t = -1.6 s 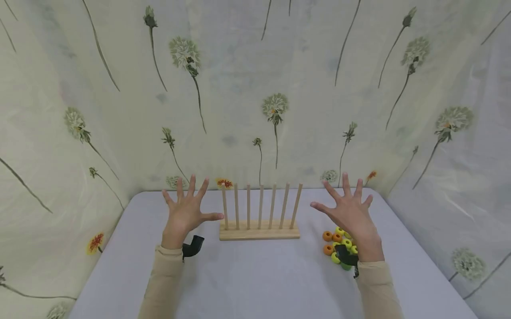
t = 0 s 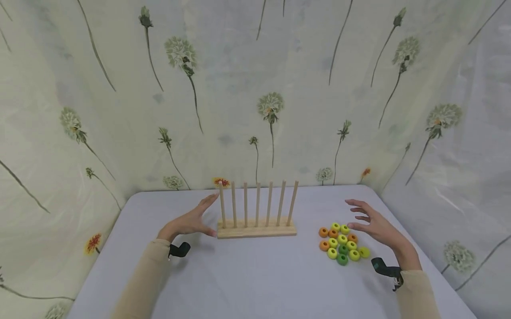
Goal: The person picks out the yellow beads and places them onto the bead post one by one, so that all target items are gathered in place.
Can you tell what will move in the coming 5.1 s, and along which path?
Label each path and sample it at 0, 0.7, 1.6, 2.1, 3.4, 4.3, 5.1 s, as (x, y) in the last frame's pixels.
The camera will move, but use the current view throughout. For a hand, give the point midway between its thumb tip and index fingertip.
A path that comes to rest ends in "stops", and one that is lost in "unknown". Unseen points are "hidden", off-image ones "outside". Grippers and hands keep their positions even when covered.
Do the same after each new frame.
left hand: (228, 211) (232, 222) (235, 225) (236, 225) unknown
right hand: (353, 211) (358, 222) (355, 224) (353, 225) (350, 227) (350, 224) (352, 216)

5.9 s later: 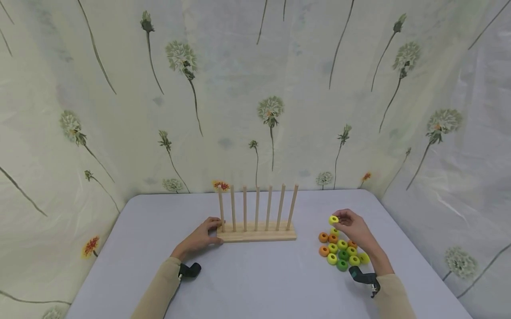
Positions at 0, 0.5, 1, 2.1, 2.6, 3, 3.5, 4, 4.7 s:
yellow bead: (334, 220) (326, 218) (321, 215) (312, 190) (307, 184) (302, 182) (298, 181) (296, 184) (288, 228)
right hand: (340, 217) (333, 216) (328, 212) (319, 188) (314, 183) (310, 181) (307, 181) stops

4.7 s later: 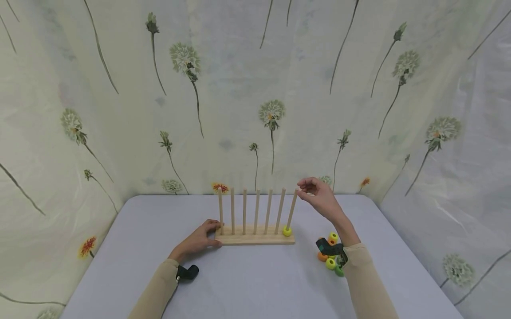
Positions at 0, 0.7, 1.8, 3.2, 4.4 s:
right hand: (306, 187) (307, 188) (327, 202) (346, 226) (340, 232)

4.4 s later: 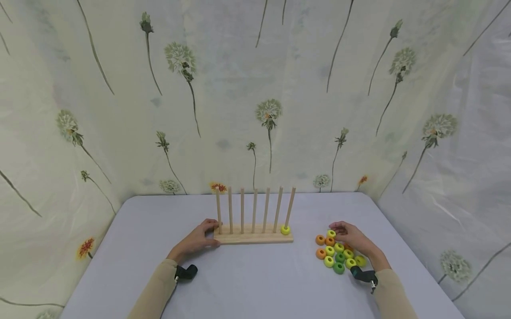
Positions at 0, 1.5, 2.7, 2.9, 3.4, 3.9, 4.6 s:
yellow bead: (331, 234) (333, 229) (326, 208) (322, 202) (311, 188) (303, 184) (296, 184)
right hand: (338, 230) (340, 226) (333, 206) (329, 200) (318, 188) (312, 184) (305, 184)

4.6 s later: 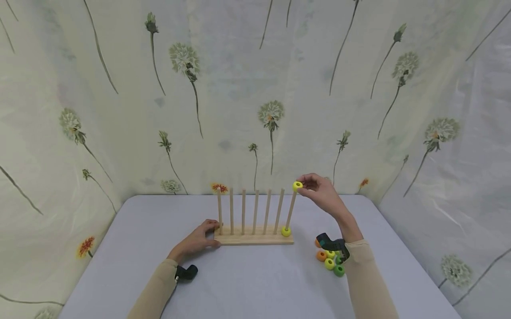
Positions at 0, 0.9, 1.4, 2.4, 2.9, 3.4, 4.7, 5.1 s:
yellow bead: (298, 185) (296, 188) (295, 189) (286, 228) stops
right hand: (306, 185) (305, 187) (304, 188) (304, 190) (309, 191) (318, 201) (356, 240) (366, 251)

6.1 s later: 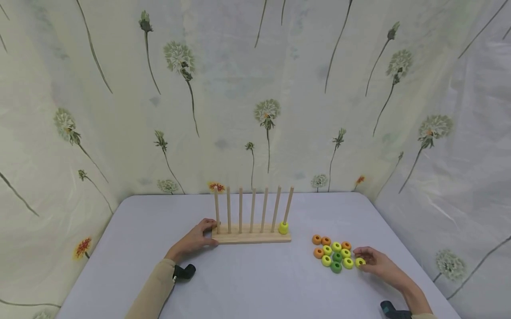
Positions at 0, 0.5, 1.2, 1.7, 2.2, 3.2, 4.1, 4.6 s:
yellow bead: (360, 262) (361, 263) (359, 261) (360, 257) (355, 250) (332, 227) (312, 200) (305, 189)
right hand: (361, 256) (363, 258) (362, 257) (362, 253) (358, 246) (336, 225) (317, 199) (310, 188)

